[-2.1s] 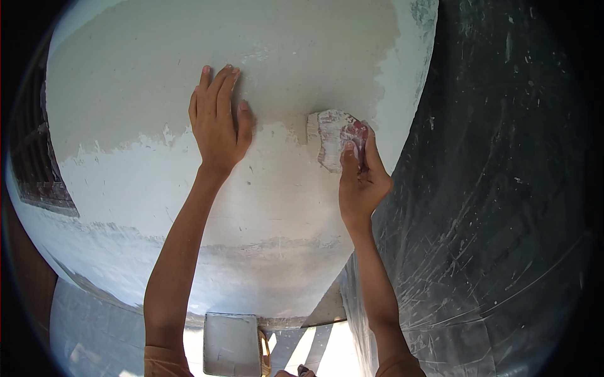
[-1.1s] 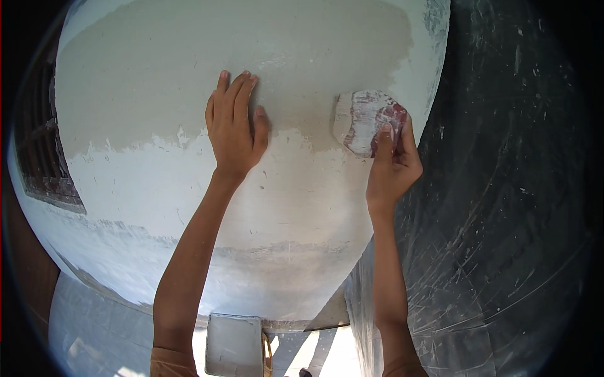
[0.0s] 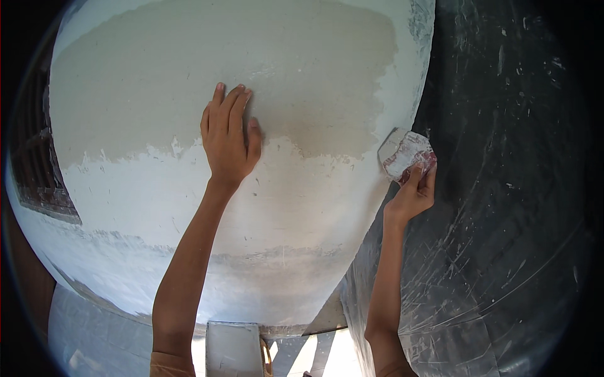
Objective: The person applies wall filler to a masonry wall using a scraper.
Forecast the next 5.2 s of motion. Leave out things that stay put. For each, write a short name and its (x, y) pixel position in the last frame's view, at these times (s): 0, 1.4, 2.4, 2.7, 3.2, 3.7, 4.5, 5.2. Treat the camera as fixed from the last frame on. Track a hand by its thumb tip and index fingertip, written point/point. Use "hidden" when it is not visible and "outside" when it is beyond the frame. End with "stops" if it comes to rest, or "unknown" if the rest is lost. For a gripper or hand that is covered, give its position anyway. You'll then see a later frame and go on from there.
red plastic scraper coated in filler: (406, 156) (381, 137) (324, 134) (386, 137) (346, 135) (334, 127) (331, 106) (383, 101)
right hand: (411, 160)/(423, 150) (390, 146)/(403, 134) (346, 138)/(359, 120) (392, 142)/(404, 131) (360, 140)/(371, 125) (360, 130)/(372, 114) (352, 99)/(355, 77) (389, 105)/(399, 91)

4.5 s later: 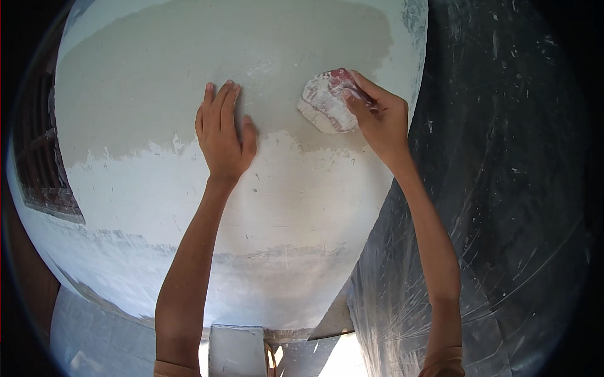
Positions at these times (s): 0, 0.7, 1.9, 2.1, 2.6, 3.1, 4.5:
red plastic scraper coated in filler: (331, 101) (383, 96) (351, 127) (366, 125) (327, 130) (336, 115) (317, 89)
right hand: (352, 93)/(355, 72) (390, 99)/(399, 85) (366, 133)/(375, 121) (380, 132)/(386, 120) (353, 136)/(361, 121) (360, 115)/(367, 102) (333, 81)/(335, 62)

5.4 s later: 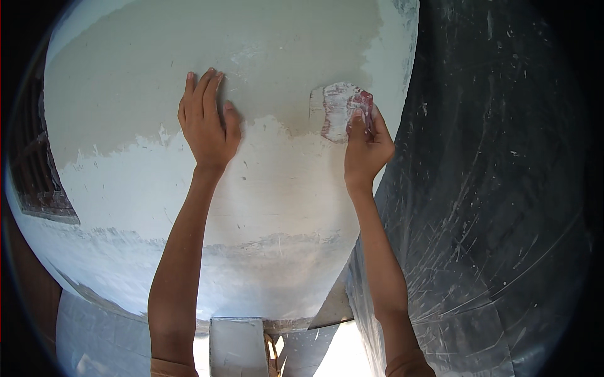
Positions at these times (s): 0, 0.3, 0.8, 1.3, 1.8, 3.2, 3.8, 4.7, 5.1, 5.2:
red plastic scraper coated in filler: (341, 111) (329, 114) (316, 115) (384, 122) (336, 136) (245, 358) (229, 369) stops
left hand: (227, 104)/(220, 75) (225, 101)/(218, 73) (228, 104)/(223, 75) (230, 106)/(226, 75) (183, 136)/(175, 104) (204, 361)/(199, 353) (216, 371)/(218, 367) stops
right hand: (360, 117)/(370, 105) (352, 118)/(360, 105) (339, 117)/(347, 102) (400, 128)/(407, 119) (351, 140)/(358, 128) (247, 359)/(249, 352) (236, 371)/(229, 367) (234, 374)/(230, 370) (236, 371)/(231, 365) (235, 369)/(231, 363)

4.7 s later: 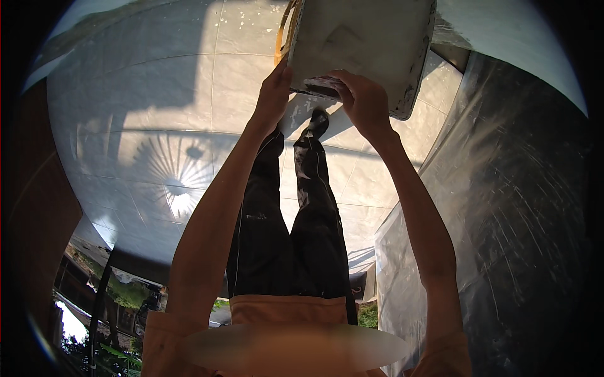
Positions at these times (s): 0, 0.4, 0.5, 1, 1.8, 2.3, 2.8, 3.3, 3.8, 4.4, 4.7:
red plastic scraper coated in filler: (323, 86) (329, 80) (330, 76) (375, 57) hidden hidden hidden hidden hidden hidden hidden
left hand: (290, 66)/(293, 56) (291, 66)/(293, 56) (290, 66)/(293, 55) (283, 61)/(275, 38) unknown
right hand: (336, 84)/(329, 72) (340, 77)/(333, 61) (341, 71)/(336, 55) (400, 57)/(398, 45) unknown

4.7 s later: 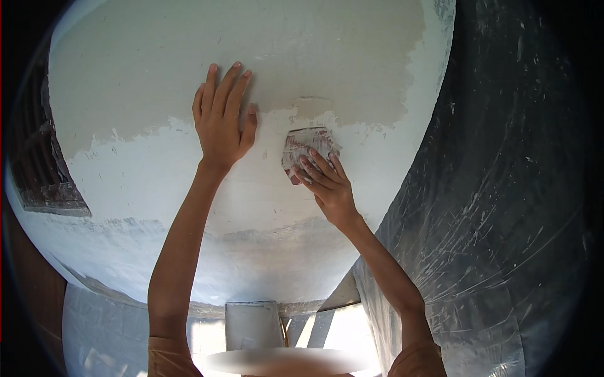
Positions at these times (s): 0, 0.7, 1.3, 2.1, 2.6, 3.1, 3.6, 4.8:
red plastic scraper coated in filler: (310, 154) (364, 113) (335, 120) (346, 113) (383, 122) (351, 120) (352, 109) (371, 112)
right hand: (310, 180)/(295, 170) (375, 119)/(392, 99) (356, 126)/(373, 104) (363, 120)/(379, 104) (389, 128)/(406, 113) (366, 127)/(383, 109) (366, 115)/(383, 98) (377, 119)/(395, 102)

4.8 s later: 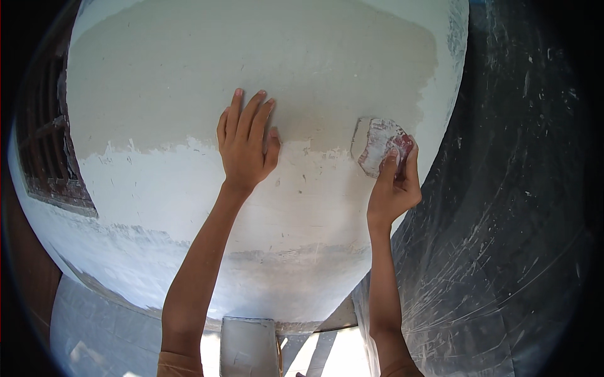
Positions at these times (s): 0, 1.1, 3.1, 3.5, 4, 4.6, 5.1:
red plastic scraper coated in filler: (380, 146) (389, 135) (419, 158) (401, 150) (428, 153) (360, 141) (352, 143)
left hand: (266, 129)/(268, 100) (263, 129)/(265, 101) (263, 131)/(265, 102) (268, 130)/(269, 100) (263, 130)/(263, 100) (258, 128)/(259, 97) (255, 127)/(254, 97)
right hand: (385, 153)/(403, 137) (398, 139)/(415, 125) (416, 161)/(426, 152) (412, 158)/(424, 149) (431, 157)/(443, 148) (382, 146)/(396, 132) (377, 148)/(390, 135)

